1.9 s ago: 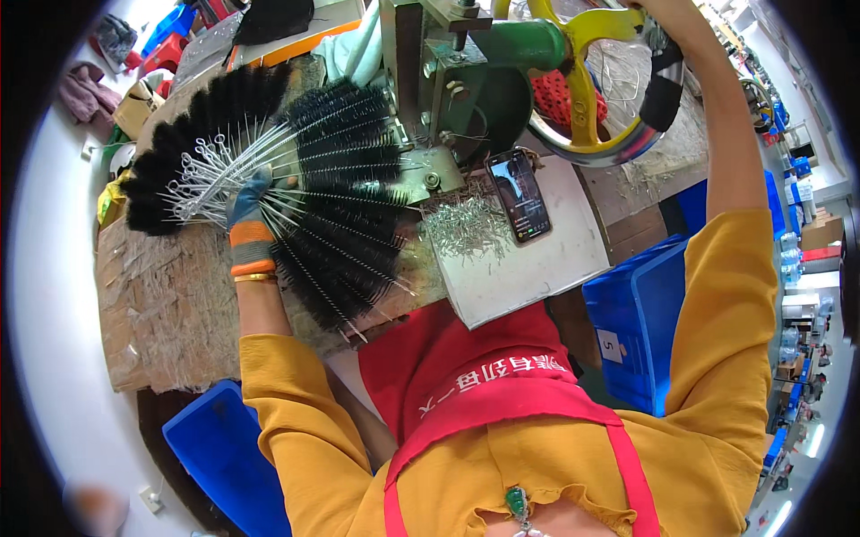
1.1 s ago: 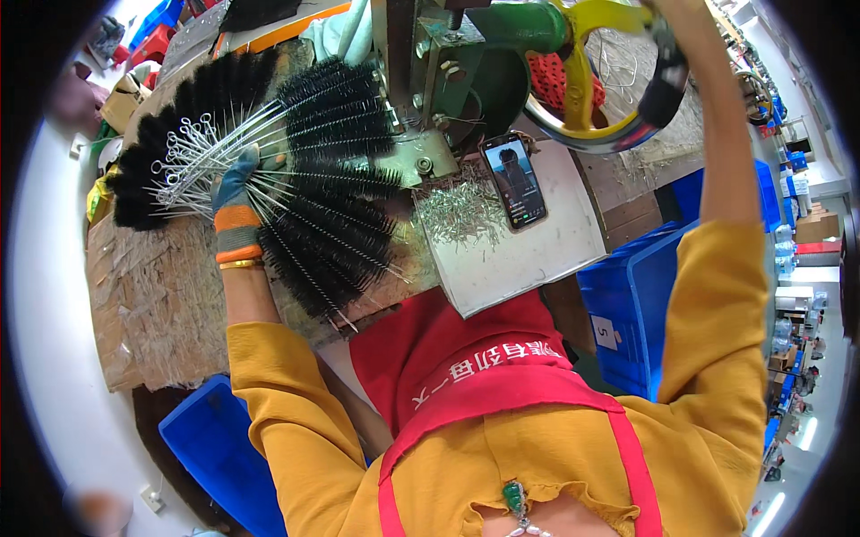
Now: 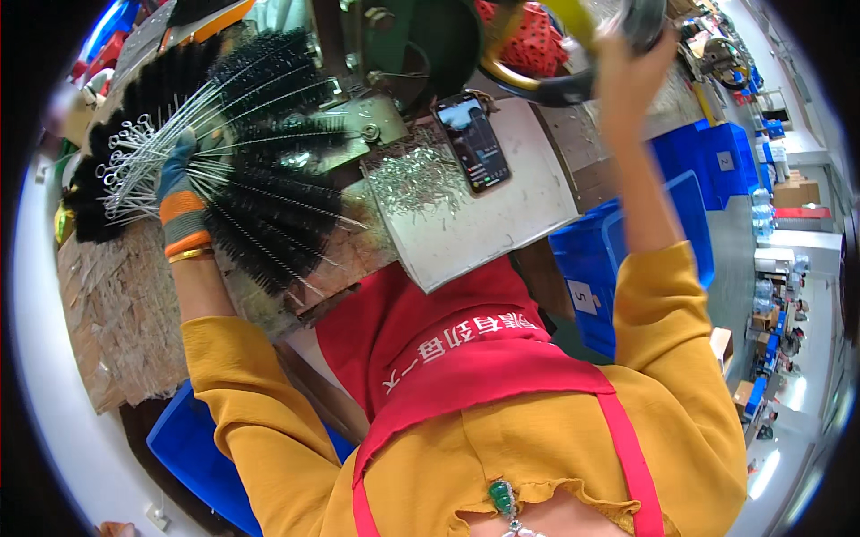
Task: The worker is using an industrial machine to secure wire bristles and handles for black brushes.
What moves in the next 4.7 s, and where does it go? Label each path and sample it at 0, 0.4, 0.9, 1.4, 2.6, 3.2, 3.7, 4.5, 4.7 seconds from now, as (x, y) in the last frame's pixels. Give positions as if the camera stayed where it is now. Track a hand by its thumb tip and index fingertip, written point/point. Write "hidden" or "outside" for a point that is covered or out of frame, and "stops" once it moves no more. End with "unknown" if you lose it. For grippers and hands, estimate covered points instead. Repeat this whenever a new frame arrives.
bunch of black wire-handled brushes: (249, 150) (242, 159) (243, 166) (243, 156) (220, 175) (191, 206) (219, 185) (260, 140) (260, 137)
yellow-spoked machine handwheel: (562, 19) (565, 24) (561, 9) outside outside (564, 14) outside stops
left hand: (184, 134)/(201, 126) (191, 148)/(203, 139) (185, 157)/(196, 153) (188, 147)/(203, 143) (164, 167)/(173, 165) (129, 195)/(138, 191) (153, 193)/(163, 182) (199, 141)/(212, 134) (198, 140)/(213, 130)
right hand: (601, 9)/(637, 3) outside (592, 44)/(626, 40) outside outside (589, 45)/(624, 39) (582, 48)/(614, 51) outside outside

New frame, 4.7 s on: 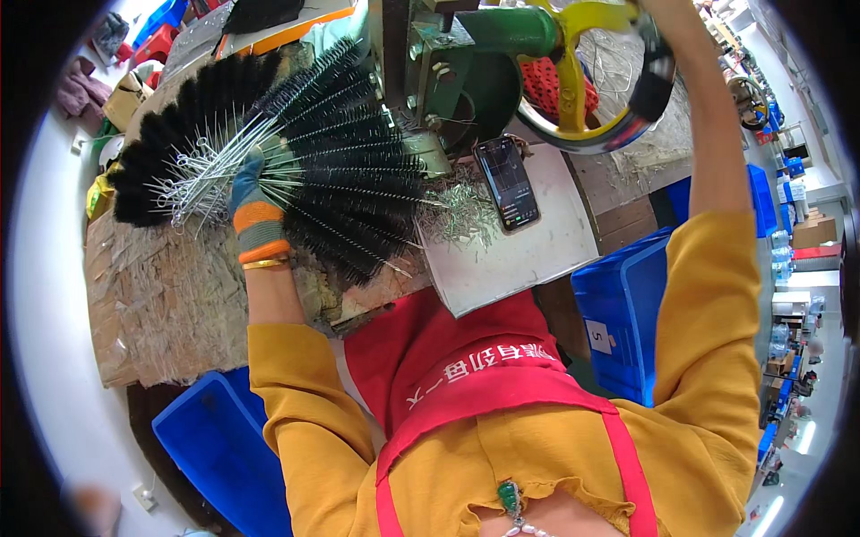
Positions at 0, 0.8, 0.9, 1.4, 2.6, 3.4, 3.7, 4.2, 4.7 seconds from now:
bunch of black wire-handled brushes: (312, 156) (308, 161) (308, 157) (305, 168) (307, 160) (296, 152) (294, 155) (301, 170) (298, 171)
left hand: (253, 149)/(268, 142) (247, 155)/(262, 146) (248, 152)/(262, 143) (255, 151)/(267, 145) (256, 150)/(264, 149) (247, 147)/(251, 146) (237, 151)/(252, 148) (239, 155)/(255, 157) (238, 153)/(261, 148)
right hand: outside outside outside (619, 102)/(645, 93) (615, 101)/(647, 93) (629, 31)/(654, 17) (625, 86)/(656, 72) (645, 29)/(662, 15) (630, 85)/(658, 70)

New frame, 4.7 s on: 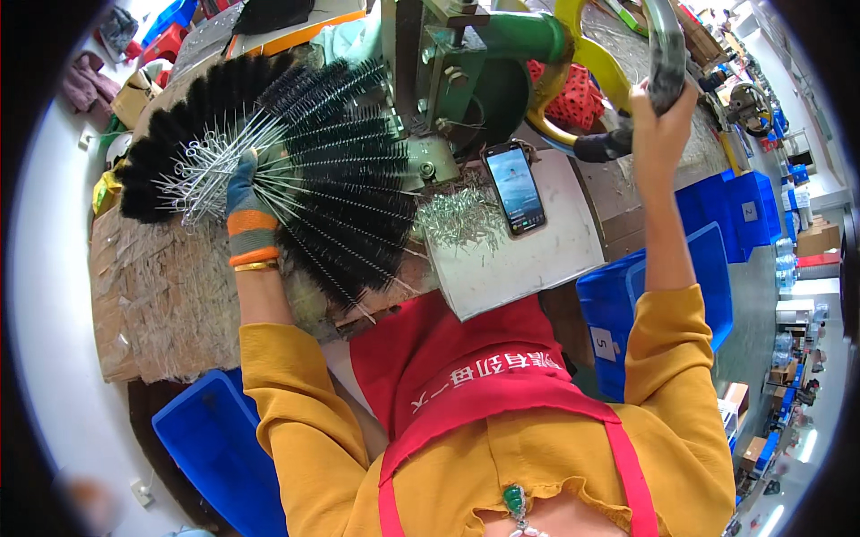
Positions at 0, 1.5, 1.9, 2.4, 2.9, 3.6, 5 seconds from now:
bunch of black wire-handled brushes: (306, 172) (294, 166) (301, 155) (305, 147) (289, 152) (293, 152) (289, 141)
left hand: (247, 153)/(270, 149) (245, 162)/(258, 165) (247, 150)/(264, 154) (251, 140)/(257, 148) (234, 156)/(243, 161) (238, 143)/(244, 156) (254, 154)/(261, 152)
right hand: (637, 91)/(664, 76) (644, 51)/(664, 36) outside (630, 86)/(661, 81) (644, 18)/(662, 3) (626, 105)/(657, 94) (632, 93)/(661, 81)

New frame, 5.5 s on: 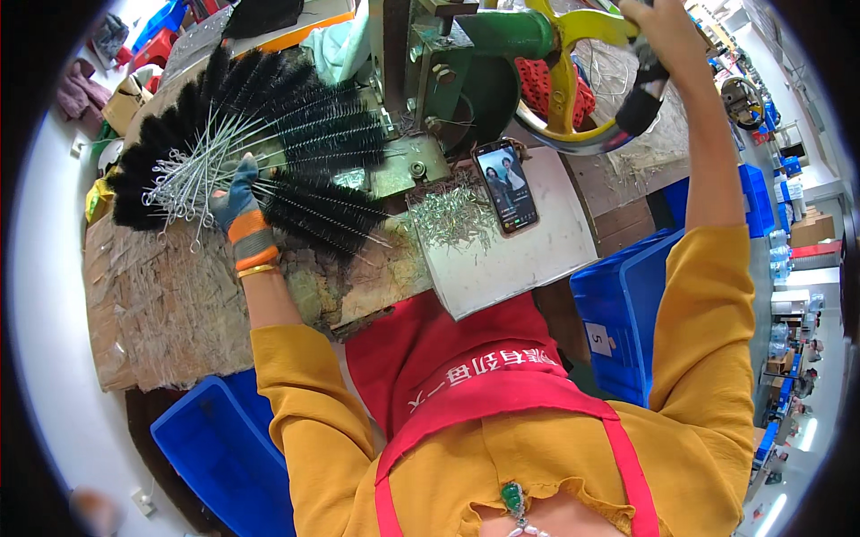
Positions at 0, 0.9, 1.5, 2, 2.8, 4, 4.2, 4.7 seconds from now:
bunch of black wire-handled brushes: (282, 150) (282, 149) (286, 146) (284, 144) (287, 143) (294, 134) (280, 134) (296, 138)
left hand: (253, 159)/(236, 165) (243, 153)/(228, 168) (251, 136)/(242, 150) (241, 154)/(252, 152) (248, 135)/(234, 148) (273, 119)/(229, 143) (258, 136)/(257, 134) (266, 136)/(265, 141)
right hand: (632, 7)/outside (633, 51)/(653, 35) (617, 2)/outside (630, 68)/(653, 53) (629, 9)/(645, 0) (619, 51)/(648, 47) (619, 92)/(649, 81) (637, 22)/(658, 5)

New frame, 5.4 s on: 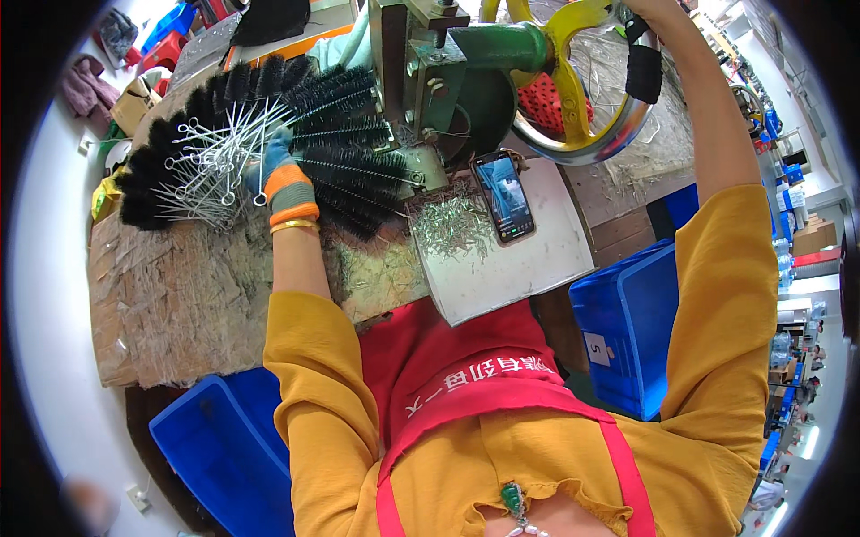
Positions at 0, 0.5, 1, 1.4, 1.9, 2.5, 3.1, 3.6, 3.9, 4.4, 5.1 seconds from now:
left hand: (279, 133)/(277, 140) (284, 130)/(285, 132) (276, 139)/(273, 139) (267, 145)/(262, 147) (269, 151)/(265, 149) (260, 141)/(257, 140) (270, 143)/(263, 137) (274, 141)/(265, 137) (295, 151)/(268, 159) (281, 146)/(254, 174) (279, 140)/(243, 163)
right hand: outside (607, 104)/(641, 101) (624, 42)/(642, 26) outside (608, 97)/(643, 87) outside (610, 106)/(641, 94) (599, 113)/(637, 106) (610, 103)/(646, 88) (625, 12)/outside (617, 59)/(646, 49)

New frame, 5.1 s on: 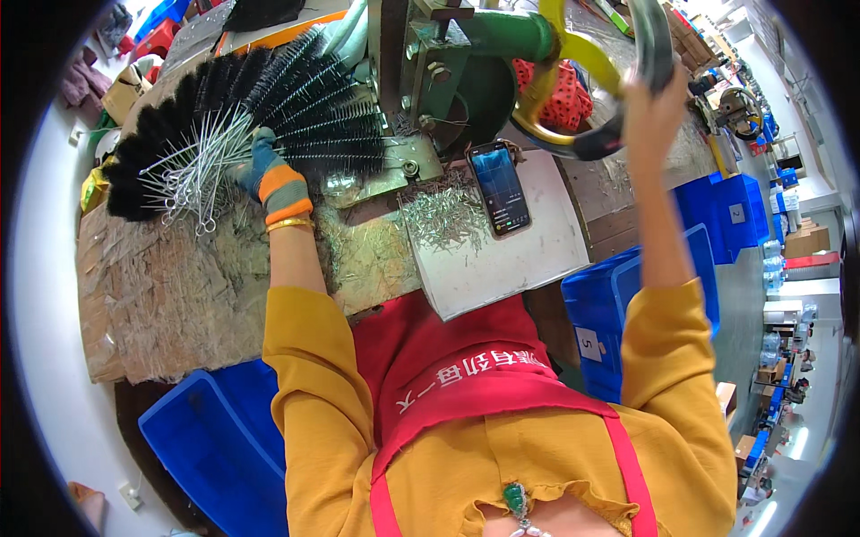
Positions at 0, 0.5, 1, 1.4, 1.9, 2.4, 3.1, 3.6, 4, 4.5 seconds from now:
bunch of black wire-handled brushes: (279, 121) (269, 110) (271, 108) (273, 104) (273, 100) (268, 97) (269, 99) (271, 99) (268, 101) (285, 109)
yellow-spoked machine handwheel: (583, 47) (580, 45) (580, 47) (585, 44) (584, 45) (577, 42) (581, 42) (574, 38) (575, 37) (541, 19)
left hand: (268, 127)/(232, 150) (254, 119)/(225, 147) (254, 115)/(226, 147) (257, 110)/(230, 141) (254, 107)/(221, 133) (252, 104)/(218, 141) (253, 104)/(216, 141) (258, 106)/(222, 142) (261, 103)/(221, 148) (280, 121)/(250, 153)
right hand: (624, 54)/(653, 45) (632, 41)/(655, 26) outside (619, 65)/(654, 54) (605, 103)/(648, 100) (627, 41)/(655, 27) (613, 103)/(645, 91) (626, 11)/(641, 0) (604, 111)/(646, 104) (378, 118)/(345, 91)

